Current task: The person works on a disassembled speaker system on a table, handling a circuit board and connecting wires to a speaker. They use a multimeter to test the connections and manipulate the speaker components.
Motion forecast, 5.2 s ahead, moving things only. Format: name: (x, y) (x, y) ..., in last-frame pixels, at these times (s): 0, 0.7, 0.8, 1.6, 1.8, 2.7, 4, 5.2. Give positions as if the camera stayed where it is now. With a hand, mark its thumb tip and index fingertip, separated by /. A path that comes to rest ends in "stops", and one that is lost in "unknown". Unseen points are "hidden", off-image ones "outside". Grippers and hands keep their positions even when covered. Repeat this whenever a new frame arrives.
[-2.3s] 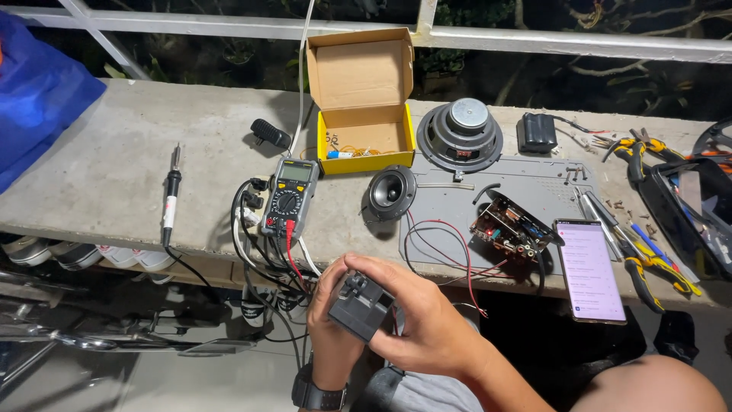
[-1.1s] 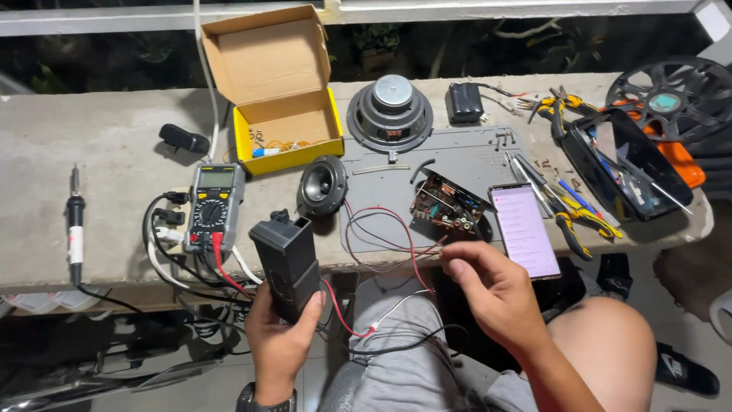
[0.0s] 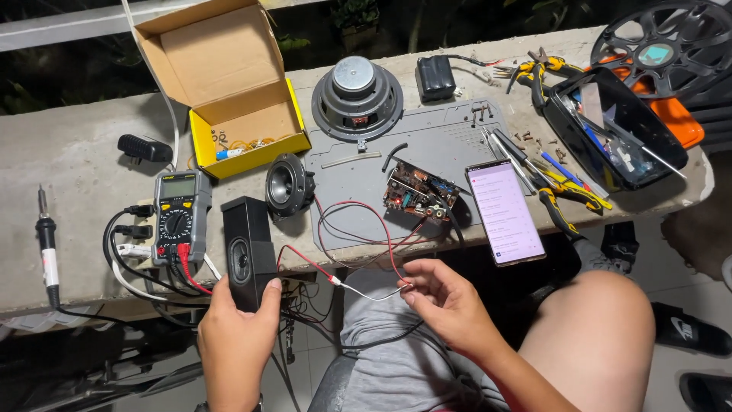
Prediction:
red and white speaker wires: (404, 283) (404, 285) (405, 285) (384, 286) (384, 290) (366, 298) (364, 289) (367, 296)
left hand: (273, 285)/(250, 285) (274, 296)/(209, 273) (267, 299)/(243, 286) (376, 300)/(381, 290) (377, 300)/(382, 298) (363, 303)/(355, 306) (373, 293)/(374, 287) (368, 295)/(377, 293)
right hand: (408, 296)/(405, 271) (401, 297)/(403, 276) (400, 298)/(402, 277) (398, 284)/(399, 258) (396, 278)/(388, 255) (380, 281)/(376, 269) (381, 281)/(376, 282) (382, 293)/(383, 294)

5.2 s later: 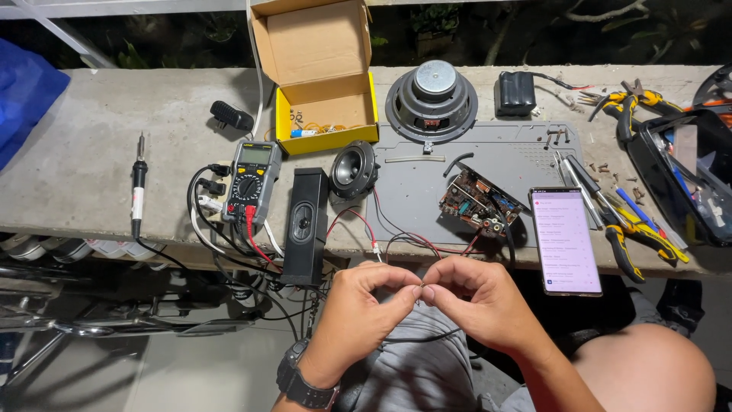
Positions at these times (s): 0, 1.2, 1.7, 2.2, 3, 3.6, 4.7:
red and white speaker wires: (421, 286) (421, 287) (425, 284) (425, 279) (438, 269) (442, 273) (447, 280)
left hand: (414, 290)/(422, 289) (420, 289)/(421, 288) (423, 286)/(425, 289) (425, 283)/(425, 281) (432, 272)/(440, 264) (440, 280)/(438, 284) (442, 287)/(441, 289)
right hand: (425, 291)/(426, 293) (423, 289)/(426, 291) (429, 287)/(428, 292) (432, 287)/(426, 283) (452, 268)/(440, 266) (454, 276)/(448, 272) (458, 281)/(456, 286)

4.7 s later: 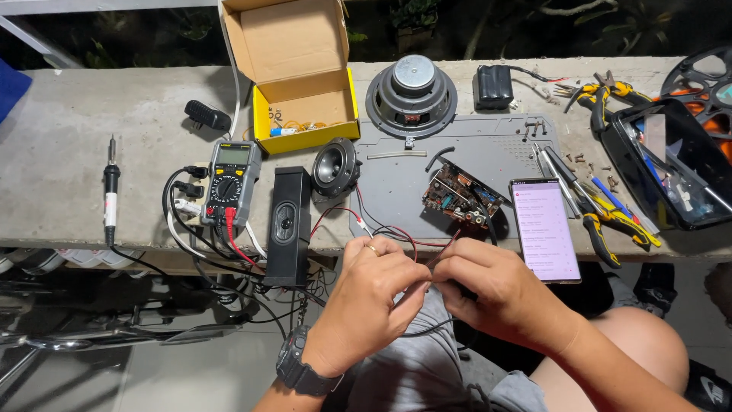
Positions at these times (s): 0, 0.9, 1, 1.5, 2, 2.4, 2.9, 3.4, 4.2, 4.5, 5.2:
red and white speaker wires: (431, 276) (432, 279) (431, 281) (430, 280) (430, 281) (434, 279) (431, 280) (423, 270) (425, 275) (424, 274) (417, 276)
right hand: (442, 277)/(440, 282) (439, 281)/(441, 293) (437, 282)/(439, 295) (438, 278)/(435, 289) (438, 280)/(437, 288) (437, 281)/(441, 292) (439, 280)/(440, 289) (447, 280)/(443, 262) (429, 281)/(430, 248) (431, 284)/(435, 242) (423, 303)/(415, 303)

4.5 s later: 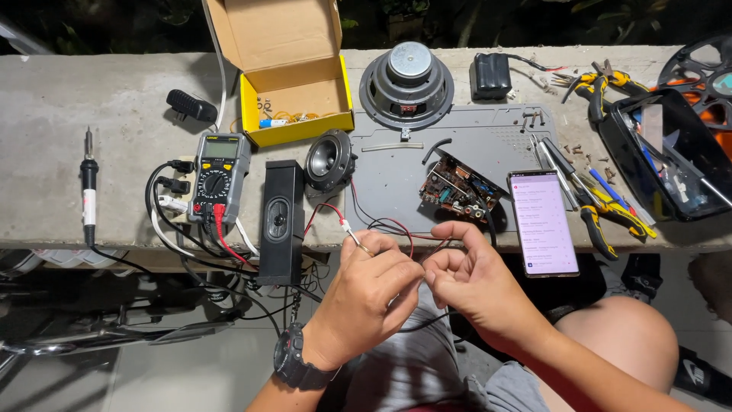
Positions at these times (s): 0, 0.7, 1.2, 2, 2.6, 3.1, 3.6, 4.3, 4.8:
red and white speaker wires: (423, 271) (417, 274) (413, 263) (404, 274) (403, 262) (406, 261) (407, 255) (409, 261) (393, 278)
left hand: (414, 278)/(415, 283) (413, 276)/(417, 280) (403, 261)/(407, 267) (390, 266)/(395, 261) (395, 266)/(398, 266) (396, 259)/(399, 259) (394, 255)/(398, 253) (403, 268)/(406, 268) (384, 281)/(388, 278)
right hand: (430, 280)/(433, 237) (424, 302)/(417, 303) (444, 262)/(440, 247) (432, 277)/(428, 264) (412, 273)/(409, 263) (415, 268)/(416, 265) (413, 265)/(416, 248) (438, 308)/(439, 292) (424, 311)/(420, 301)

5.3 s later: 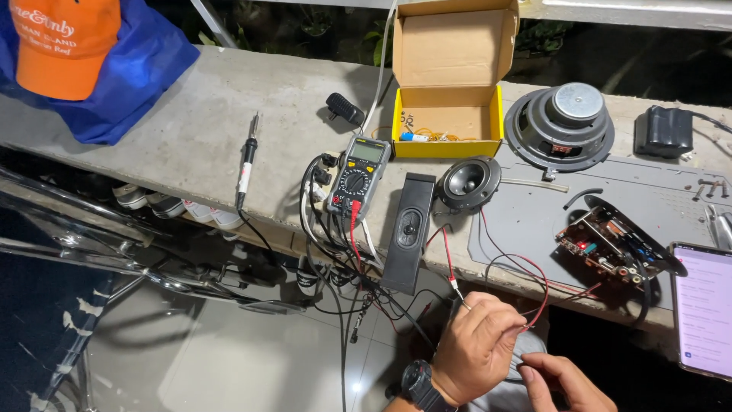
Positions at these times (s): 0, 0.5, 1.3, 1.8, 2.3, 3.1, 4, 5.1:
red and white speaker wires: (531, 324) (530, 324) (536, 325) (536, 327) (538, 327) (543, 331) (546, 332) (547, 336)
left hand: (519, 325)/(521, 321) (515, 325)/(518, 320) (518, 326)/(522, 322) (519, 326)/(523, 322) (520, 325)/(524, 323) (526, 331)/(531, 325) stops
right hand: (525, 365)/(523, 358) (515, 366)/(512, 362) (517, 368)/(513, 367) (517, 370)/(514, 368) (519, 372)/(516, 370) (558, 377)/(542, 392) (540, 370)/(539, 364) (569, 345)/(604, 310)

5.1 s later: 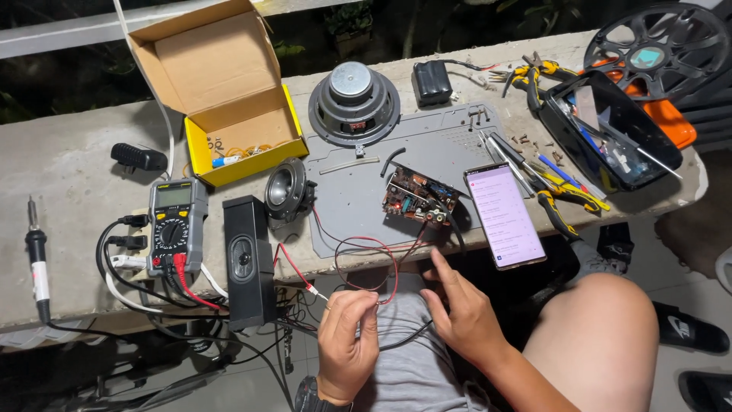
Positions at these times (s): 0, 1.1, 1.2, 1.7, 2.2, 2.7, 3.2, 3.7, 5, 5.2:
red and white speaker wires: (387, 301) (390, 309) (391, 311) (394, 312) (394, 312) (394, 310) (394, 309) (397, 310) (382, 315) (381, 315)
left hand: (371, 307)/(374, 299) (374, 316)/(378, 308) (374, 318)/(379, 310) (377, 320)/(382, 312) (378, 319)/(383, 311) (377, 317)/(384, 309) (377, 317)/(383, 309) (380, 319)/(384, 311) (348, 354)/(356, 332) (334, 362)/(336, 345)
right hand: (426, 292)/(434, 251) (421, 300)/(435, 250) (421, 299)/(435, 250) (428, 296)/(430, 260) (422, 303)/(424, 304) (423, 300)/(424, 310) (423, 301)/(421, 310) (407, 320)/(405, 300) (384, 316)/(381, 308) (387, 314)/(382, 306)

